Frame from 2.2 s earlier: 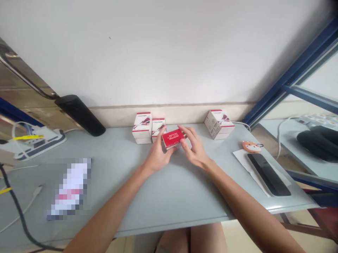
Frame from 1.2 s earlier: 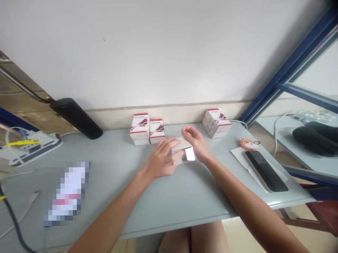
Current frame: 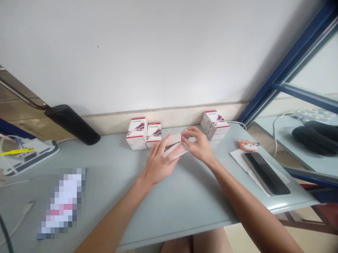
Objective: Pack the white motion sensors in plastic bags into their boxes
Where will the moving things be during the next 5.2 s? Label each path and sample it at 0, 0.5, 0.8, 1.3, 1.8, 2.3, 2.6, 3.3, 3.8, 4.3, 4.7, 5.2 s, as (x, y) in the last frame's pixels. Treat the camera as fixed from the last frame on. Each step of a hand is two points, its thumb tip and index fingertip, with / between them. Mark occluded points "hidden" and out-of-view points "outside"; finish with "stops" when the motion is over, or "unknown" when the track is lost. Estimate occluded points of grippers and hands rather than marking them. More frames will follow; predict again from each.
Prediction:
white motion sensor: (185, 135) (196, 129) (202, 125) (183, 137) (169, 149) (177, 143) (164, 143) (160, 144) (171, 153) (172, 156) (167, 156) (160, 155)
clear plastic bag: hidden hidden (197, 127) (181, 139) (170, 143) (183, 131) (198, 123) (183, 132) stops
left hand: (174, 155)/(181, 148) (173, 154)/(174, 140) (170, 151)/(171, 142) (174, 147)/(169, 135) (164, 141)/(175, 139) (170, 144)/(176, 143) (160, 144)/(167, 134) (156, 138)/(167, 136) (165, 147)/(173, 135) (168, 147)/(181, 143) (161, 149)/(176, 146) (154, 148)/(169, 146)
right hand: (181, 137)/(180, 137) (193, 126)/(192, 128) (216, 117)/(215, 122) (195, 126)/(196, 126) (181, 134)/(180, 137) (206, 119)/(210, 120) (201, 123)/(205, 122) (195, 129)/(198, 117) (185, 131)/(178, 141) (200, 121)/(198, 129) (229, 109)/(220, 118) (221, 114)/(211, 121)

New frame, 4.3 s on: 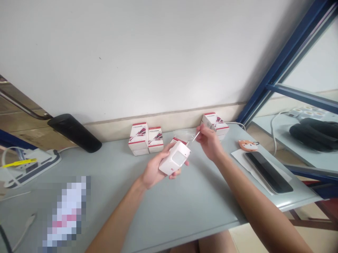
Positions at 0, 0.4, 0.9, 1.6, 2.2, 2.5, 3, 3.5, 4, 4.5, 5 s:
white motion sensor: (175, 159) (170, 160) (163, 159) (165, 158) (166, 157) (160, 151) (160, 149) (161, 149) (161, 149) (165, 151) (165, 151)
clear plastic bag: (184, 136) (184, 136) (184, 136) (184, 136) (184, 136) (184, 136) (186, 136) (180, 132) (179, 131) (179, 128) (170, 131)
left hand: (171, 151)/(183, 146) (164, 153)/(179, 149) (157, 152)/(171, 149) (160, 153)/(173, 149) (160, 150)/(175, 149) (155, 146)/(169, 145) (155, 145)/(166, 144) (156, 146)/(166, 143) (156, 146)/(168, 141) (159, 144)/(166, 134) (160, 147)/(166, 137)
right hand: (201, 124)/(198, 131) (227, 111)/(219, 120) (220, 115)/(211, 123) (214, 118)/(208, 125) (182, 138)/(184, 148) (184, 138)/(180, 135) (194, 136)/(191, 135) (191, 133)/(187, 133) (189, 135)/(184, 136) (190, 135)/(185, 136) (183, 138)/(184, 136)

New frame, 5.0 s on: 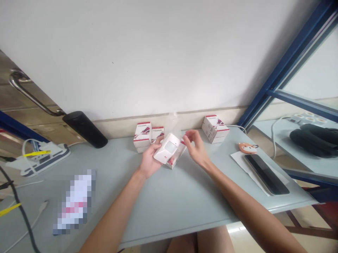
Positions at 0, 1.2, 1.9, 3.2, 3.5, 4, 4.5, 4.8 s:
white motion sensor: (167, 148) (171, 139) (172, 139) (166, 139) (165, 136) (169, 140) (171, 144) (173, 146)
clear plastic bag: (174, 129) (174, 130) (174, 133) (172, 144) (170, 140) (173, 142) (176, 147) (176, 149)
left hand: (163, 144)/(169, 136) (170, 148)/(170, 139) (171, 148)/(168, 137) (162, 137)/(163, 134) (165, 140)/(163, 132) (170, 147)/(160, 130) (166, 148)/(170, 140) (167, 150)/(174, 143)
right hand: (185, 137)/(185, 135) (177, 148)/(176, 143) (176, 151)/(175, 145) (182, 141)/(180, 138) (185, 137)/(180, 133) (183, 142)/(182, 135) (185, 139)/(184, 140) (185, 138)/(185, 143)

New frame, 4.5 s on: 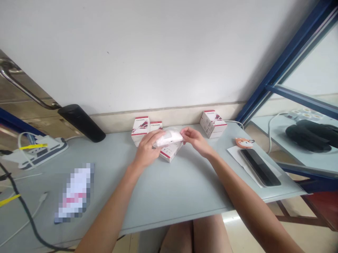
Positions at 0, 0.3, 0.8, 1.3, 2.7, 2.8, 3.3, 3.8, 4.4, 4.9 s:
red and white cardboard box: (170, 152) (170, 152) (170, 152) (170, 152) (170, 152) (170, 152) (170, 152) (176, 145) (175, 141) (174, 142)
white motion sensor: (168, 138) (170, 141) (172, 138) (167, 142) (164, 139) (163, 141) (166, 150) (190, 129) (187, 129) (185, 128)
clear plastic bag: (170, 138) (171, 140) (173, 138) (168, 142) (165, 139) (164, 141) (166, 150) (190, 129) (187, 129) (185, 127)
left hand: (163, 142)/(167, 134) (164, 144)/(171, 138) (169, 146)/(171, 136) (161, 134)/(161, 133) (155, 130)/(158, 128) (154, 130)/(160, 130) (164, 136)/(166, 133) (173, 152)/(175, 143) (169, 147)/(172, 143) (170, 148)/(173, 141)
right hand: (182, 134)/(181, 134) (182, 133)/(182, 138) (185, 131)/(184, 128) (180, 134)/(179, 131) (177, 141)/(175, 133) (174, 143)/(174, 133) (163, 166)/(160, 137) (182, 133)/(194, 119) (184, 131)/(189, 123) (183, 132)/(189, 121)

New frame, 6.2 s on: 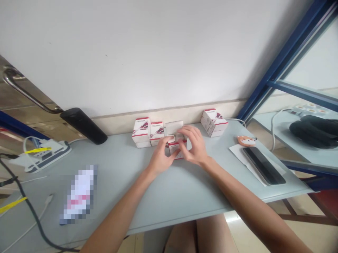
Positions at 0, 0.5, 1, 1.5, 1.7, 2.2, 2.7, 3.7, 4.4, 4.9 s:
red and white cardboard box: (175, 146) (177, 147) (177, 145) (176, 146) (176, 145) (176, 144) (176, 143) (161, 135) (156, 126) (156, 126)
left hand: (177, 150)/(173, 138) (178, 150)/(173, 138) (177, 150)/(167, 136) (176, 149)/(168, 137) (177, 149)/(170, 138) (176, 149)/(170, 137) (176, 149)/(169, 136) (138, 135)/(133, 128) (140, 137)/(133, 130) (165, 147)/(171, 141)
right hand: (181, 142)/(176, 133) (181, 135)/(179, 133) (180, 139)/(176, 135) (180, 137)/(177, 138) (180, 138)/(178, 140) (177, 140)/(175, 130) (177, 140)/(174, 132) (169, 146)/(164, 138) (178, 134)/(171, 127) (210, 121)/(215, 115)

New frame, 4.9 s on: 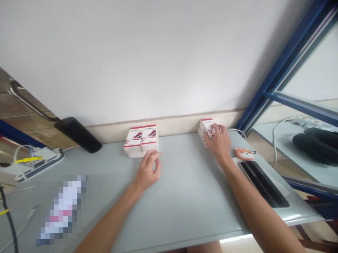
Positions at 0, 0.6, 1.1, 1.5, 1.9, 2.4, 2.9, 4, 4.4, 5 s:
red and white cardboard box: (209, 129) (167, 155) (171, 159) (169, 160) (170, 163) (169, 162) (167, 159) (166, 163) (164, 165) (169, 164)
left hand: (157, 160)/(162, 155) (170, 161)/(167, 148) (169, 163)/(165, 149) (170, 165)/(169, 155) (171, 168)/(173, 161) (171, 167)/(167, 154) (169, 163)/(167, 150) (166, 165)/(161, 150) (167, 166)/(159, 155) (172, 169)/(168, 155)
right hand: (207, 132)/(211, 126) (174, 165)/(170, 155) (172, 169)/(171, 152) (187, 153)/(181, 145) (192, 156)/(184, 153) (191, 154)/(184, 151) (184, 154)/(174, 152) (182, 156)/(176, 152) (182, 157)/(175, 149) (178, 156)/(176, 154)

